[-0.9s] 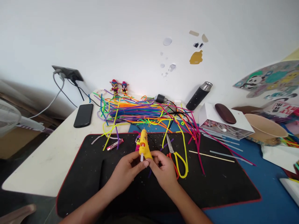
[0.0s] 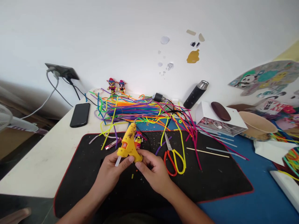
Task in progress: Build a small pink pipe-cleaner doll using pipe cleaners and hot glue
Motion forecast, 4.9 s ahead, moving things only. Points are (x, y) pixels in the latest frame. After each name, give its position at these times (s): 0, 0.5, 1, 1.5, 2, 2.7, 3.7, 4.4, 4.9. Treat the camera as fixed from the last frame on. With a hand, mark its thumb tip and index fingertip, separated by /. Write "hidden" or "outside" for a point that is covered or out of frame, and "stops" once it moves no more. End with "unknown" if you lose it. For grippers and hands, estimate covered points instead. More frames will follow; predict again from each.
yellow hot glue gun: (129, 144) (104, 120) (47, 95) (114, 143) (122, 147) (117, 137) (118, 144) (124, 144) (124, 144)
left hand: (134, 156)/(135, 153) (108, 131)/(116, 130) (35, 108)/(60, 114) (104, 148)/(106, 145) (112, 153)/(112, 152) (110, 142)/(109, 140) (111, 148)/(111, 140) (135, 156)/(142, 153) (139, 152)/(144, 150)
right hand: (136, 163)/(133, 151) (155, 149)/(150, 151) (159, 148)/(155, 150) (158, 148)/(154, 150) stops

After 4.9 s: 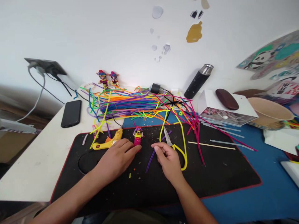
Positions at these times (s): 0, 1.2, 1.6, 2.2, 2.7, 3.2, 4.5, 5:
pink pipe-cleaner doll: (137, 138) (148, 138) stops
black pipe cleaner: hidden hidden hidden hidden (172, 102) (177, 102) (146, 81) (148, 98)
left hand: (135, 151)/(141, 148) (136, 129)/(139, 127) (135, 128)/(136, 130) (134, 116)/(131, 119) (157, 114)/(157, 115) (166, 116)/(167, 117) (122, 60)/(122, 62) (125, 89)/(126, 92)
right hand: (155, 146)/(151, 147) (155, 147)/(150, 149) (154, 148)/(148, 150) (152, 147)/(147, 149) (152, 147)/(147, 149) (148, 153)/(143, 152) (148, 154)/(143, 155) (151, 149)/(146, 152)

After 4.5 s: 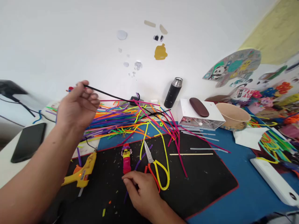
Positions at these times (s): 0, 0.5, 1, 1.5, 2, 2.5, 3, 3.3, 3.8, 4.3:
black pipe cleaner: (119, 98) (120, 117) (129, 132) (138, 138) (124, 144) (116, 147) (120, 152) (105, 157) (110, 169) (106, 185)
left hand: (85, 82)/(86, 83) (91, 111)/(95, 113) (110, 152)/(118, 149) (119, 175)/(132, 173) (90, 158)/(99, 148) (70, 157)/(83, 148) (73, 161)/(87, 153) (68, 157)/(82, 151) (88, 164)/(98, 156) (97, 184)/(109, 176)
right hand: (125, 181)/(120, 182) (128, 174)/(124, 176) (131, 163)/(128, 166) (135, 138)/(130, 144) (147, 130)/(144, 137) (152, 132)/(147, 138) (158, 140)/(154, 146) (164, 144)/(158, 146) (131, 170)/(128, 166) (110, 185)/(109, 183)

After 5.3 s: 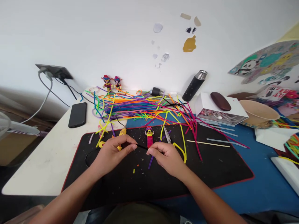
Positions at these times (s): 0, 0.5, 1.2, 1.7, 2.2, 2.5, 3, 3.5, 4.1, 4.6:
black pipe cleaner: (143, 147) (143, 151) (125, 118) (133, 121) (141, 127) (138, 127) (139, 131) (137, 129) (146, 147) (142, 144)
red and yellow scissors: (170, 142) (170, 142) (170, 142) (170, 142) (179, 135) stops
short purple pipe cleaner: (151, 162) (151, 162) (151, 162) (151, 162) (151, 162) (164, 155) (161, 156) (161, 134) hidden hidden
left hand: (136, 145)/(137, 146) (136, 149)/(136, 153) (104, 121)/(100, 121) (107, 122)/(100, 123) (116, 126)/(112, 129) (117, 128)/(113, 131) (114, 129)/(112, 134) (111, 131)/(110, 136) (123, 139)/(120, 144) (138, 141)/(134, 146)
right hand: (148, 148)/(147, 155) (148, 153)/(147, 158) (173, 139)/(169, 144) (146, 165)/(145, 161) (160, 147)/(162, 148) (162, 145)/(164, 147) (163, 157)/(163, 158) (163, 133)/(164, 134) (163, 131)/(162, 133) (145, 148)/(145, 155)

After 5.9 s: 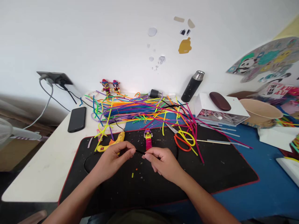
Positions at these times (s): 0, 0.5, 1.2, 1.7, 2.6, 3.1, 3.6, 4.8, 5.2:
black pipe cleaner: (141, 152) (141, 153) (142, 152) (143, 154) (142, 151) (133, 152) (100, 160) (141, 150) (142, 150)
left hand: (135, 149)/(134, 155) (138, 149)/(136, 158) (137, 145)/(134, 154) (142, 151)/(138, 157) (140, 150)/(140, 151) (127, 140)/(128, 146) (121, 136)/(124, 138) (138, 151)/(139, 154) (139, 151)/(139, 154)
right hand: (144, 155)/(144, 162) (143, 156)/(143, 162) (145, 155)/(145, 161) (145, 155)/(145, 161) (144, 156)/(144, 163) (135, 161)/(137, 167) (138, 159)/(137, 165) (142, 149)/(143, 153) (144, 149)/(144, 153)

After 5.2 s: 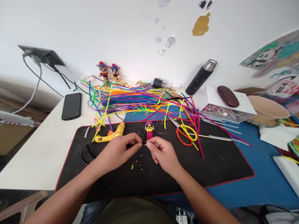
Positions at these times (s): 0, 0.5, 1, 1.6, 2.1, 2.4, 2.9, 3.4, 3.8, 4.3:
black pipe cleaner: (143, 143) (143, 143) (142, 144) (143, 145) (140, 141) (141, 141) (144, 146) (145, 147) (149, 151) (154, 152)
red and yellow scissors: (182, 131) (182, 131) (182, 131) (182, 131) (182, 131) (180, 129) (180, 130) (181, 131) (181, 137) (180, 137)
left hand: (141, 144)/(140, 147) (139, 144)/(140, 147) (139, 145)/(140, 148) (140, 145)/(140, 148) (139, 142)/(138, 145) (141, 142)/(139, 145) (143, 147)/(142, 151) (143, 147)/(142, 151) (147, 151)/(146, 155) (151, 153)/(154, 156)
right hand: (147, 143)/(146, 146) (147, 143)/(146, 147) (146, 143)/(145, 147) (144, 143)/(145, 148) (167, 132)/(165, 135) (183, 133)/(182, 129) (185, 136)/(184, 130) (187, 138)/(187, 137) (180, 140)/(181, 138) (180, 135)/(178, 136)

